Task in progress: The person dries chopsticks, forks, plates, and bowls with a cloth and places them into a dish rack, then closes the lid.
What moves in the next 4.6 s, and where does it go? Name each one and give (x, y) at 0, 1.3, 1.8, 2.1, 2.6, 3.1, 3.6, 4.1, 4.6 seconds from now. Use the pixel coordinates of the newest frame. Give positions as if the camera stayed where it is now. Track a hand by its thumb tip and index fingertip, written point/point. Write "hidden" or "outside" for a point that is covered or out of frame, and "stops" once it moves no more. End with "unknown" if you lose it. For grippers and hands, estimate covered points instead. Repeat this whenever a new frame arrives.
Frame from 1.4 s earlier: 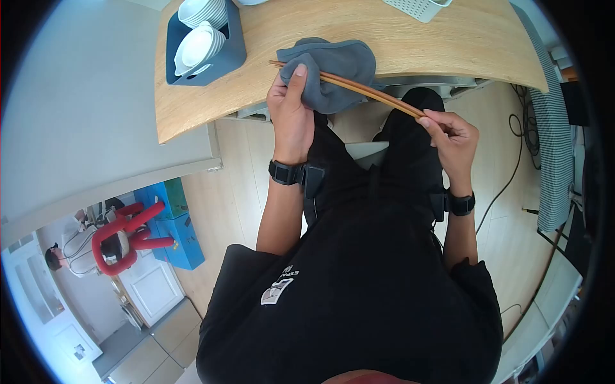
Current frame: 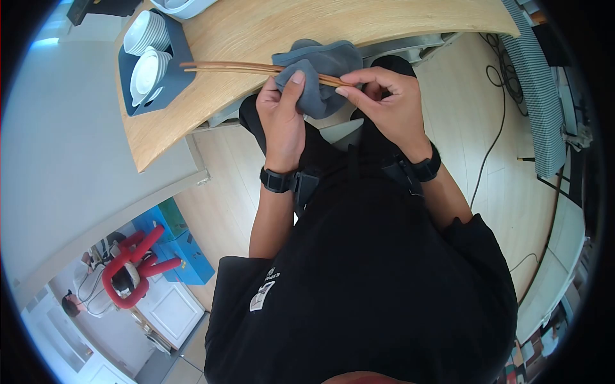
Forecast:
gray cloth: (319, 75) (313, 71) (309, 72) (284, 70) (249, 70) (284, 70) (281, 69) (275, 72) (263, 69)
pair of dark brown chopsticks: (267, 69) (257, 70) (260, 72) (280, 71) (282, 70) (294, 72) (287, 72) (298, 71) (305, 66)
left hand: (293, 74)/(299, 64) (289, 73)/(290, 64) (286, 73)/(288, 62) (253, 73)/(259, 61) (214, 77)/(220, 65) (252, 73)/(256, 62) (255, 73)/(259, 62) (244, 76)/(248, 63) (230, 75)/(233, 61)
right hand: (344, 91)/(345, 79) (342, 82)/(339, 81) (346, 81)/(342, 85) (367, 78)/(361, 79) (378, 78)/(374, 70) (364, 82)/(358, 75) (368, 74)/(356, 73) (370, 80)/(363, 71) (383, 70)/(376, 55)

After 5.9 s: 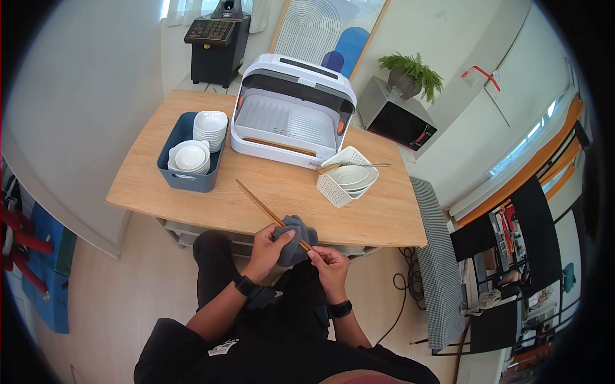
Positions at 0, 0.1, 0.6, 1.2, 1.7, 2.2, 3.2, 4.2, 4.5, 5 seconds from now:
gray cloth: (295, 239) (294, 239) (273, 225) (270, 224) (265, 223) (244, 208) (246, 210) stops
pair of dark brown chopsticks: (276, 218) (275, 219) (276, 223) (273, 223) (278, 227) (314, 215) (287, 139) (280, 145) stops
left hand: (291, 230)/(294, 228) (289, 229)/(291, 227) (263, 211)/(267, 211) (261, 212)/(264, 212) (254, 208)/(258, 206) (230, 187)/(232, 185) (236, 192)/(233, 186) unknown
right hand: (310, 253)/(313, 248) (311, 252)/(313, 247) (317, 250)/(317, 245) (314, 252)/(314, 247) (322, 253)/(323, 250) (355, 245)/(355, 242) (323, 140)/(322, 139) (318, 178)/(322, 169) (325, 172)/(327, 170) (320, 178)/(323, 172)

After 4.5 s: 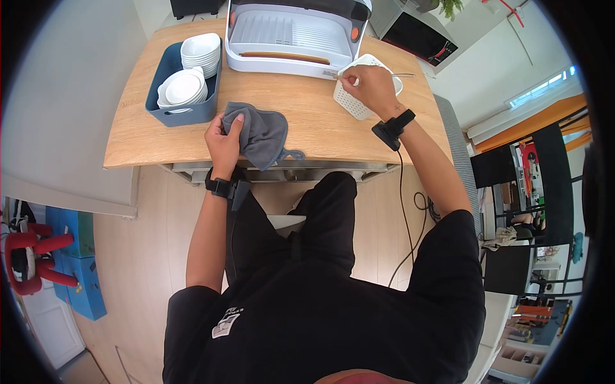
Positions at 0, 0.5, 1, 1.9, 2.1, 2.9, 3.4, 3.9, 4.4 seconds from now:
gray cloth: (258, 133) (259, 134) (259, 134) (260, 134) (278, 139) (312, 158) (265, 142) (265, 144) (283, 149)
pair of light bamboo chopsticks: hidden hidden (344, 76) (366, 112) (325, 120) (284, 140) (301, 157) (300, 158) (296, 156)
left hand: (241, 115)/(237, 110) (240, 115)/(237, 110) (240, 115)/(237, 111) (229, 115)/(240, 110) (243, 124)/(258, 118) (298, 150)/(301, 145) (241, 130)/(247, 122) (238, 131)/(246, 122) (260, 137)/(267, 129)
right hand: (344, 81)/(345, 79) (338, 88)/(341, 81) (348, 79)/(349, 75) (407, 140)/(401, 136) (378, 152)/(372, 148) (327, 176)/(327, 171) (353, 183)/(350, 179) (352, 185)/(349, 181) (343, 182)/(337, 185)

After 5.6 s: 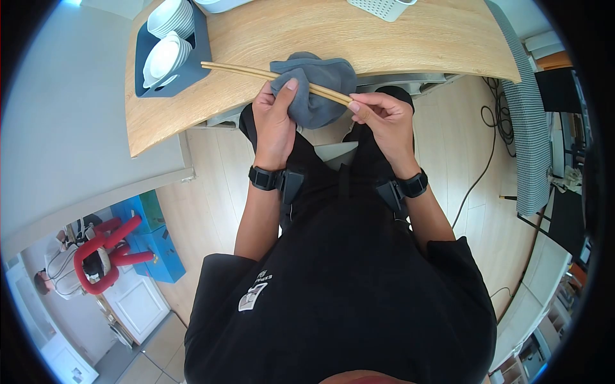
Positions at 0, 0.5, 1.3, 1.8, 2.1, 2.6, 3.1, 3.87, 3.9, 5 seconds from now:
gray cloth: (315, 88) (339, 113) (332, 114) (344, 125) (335, 100) (329, 89) (314, 85) (272, 86) (269, 86) (264, 94)
pair of light bamboo chopsticks: (281, 78) (314, 54) (388, 73) (335, 72) (290, 61) (279, 66) (284, 79) (289, 86) (286, 86) (282, 92)
left hand: (292, 80)/(295, 71) (344, 115)/(344, 99) (328, 110)/(331, 96) (348, 120)/(353, 106) (320, 94)/(326, 85) (307, 85)/(314, 77) (284, 78)/(291, 69) (234, 81)/(243, 70) (231, 82)/(241, 71) (222, 92)/(231, 78)
right hand: (351, 106)/(349, 97) (371, 85)/(365, 77) (384, 79)/(377, 79) (341, 97)/(341, 88) (361, 88)/(364, 81) (339, 112)/(342, 102) (352, 108)/(353, 106) (384, 111)/(390, 117) (385, 114)/(394, 122) (329, 337)/(355, 341)

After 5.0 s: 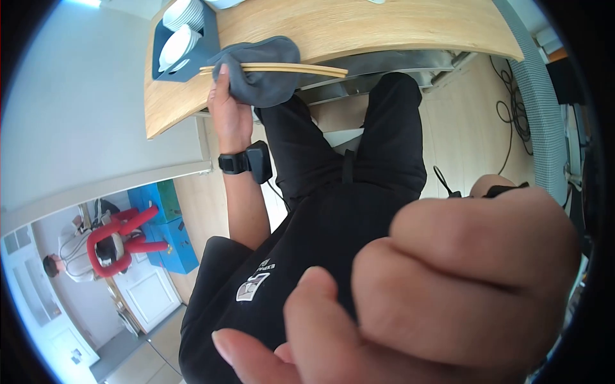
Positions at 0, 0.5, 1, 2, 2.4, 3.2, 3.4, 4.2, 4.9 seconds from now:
gray cloth: (258, 70) (255, 71) (288, 64) (301, 44) (277, 42) (280, 42) (287, 40) (286, 41) (292, 42)
pair of light bamboo chopsticks: (275, 67) (270, 68) (304, 64) (284, 42) (298, 37) (291, 37) (283, 36) stops
left hand: (221, 68)/(230, 58) (214, 71)/(225, 60) (252, 58)/(263, 48) (284, 38)/(290, 35) (249, 31)/(256, 27) (253, 32)/(262, 29) (264, 31)/(273, 29) (265, 28)/(272, 29) (274, 29)/(280, 28)
right hand: (262, 257)/(284, 258) (311, 144)/(310, 120) (369, 87)/(369, 73) (351, 66)/(350, 62) (373, 60)/(374, 54) (358, 55)/(359, 50) (347, 53)/(348, 54) (355, 49)/(353, 50) (355, 51)/(354, 57)

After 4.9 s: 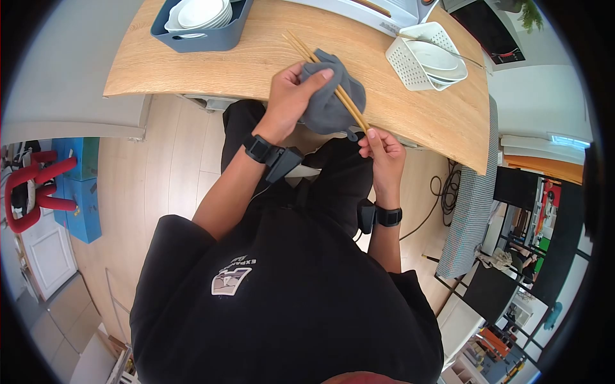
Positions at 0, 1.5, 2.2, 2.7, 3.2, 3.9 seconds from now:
gray cloth: (332, 94) (332, 93) (295, 63) stops
pair of light bamboo chopsticks: (332, 82) (332, 85) (388, 64) outside outside outside
left hand: (327, 72)/(329, 70) (323, 74)/(326, 69) (278, 39)/(277, 34) stops
right hand: (372, 130)/(366, 131) (375, 136)/(378, 130) (429, 123)/(431, 118) (420, 10)/(422, 10) (408, 3)/(411, 3) (417, 23)/(417, 18)

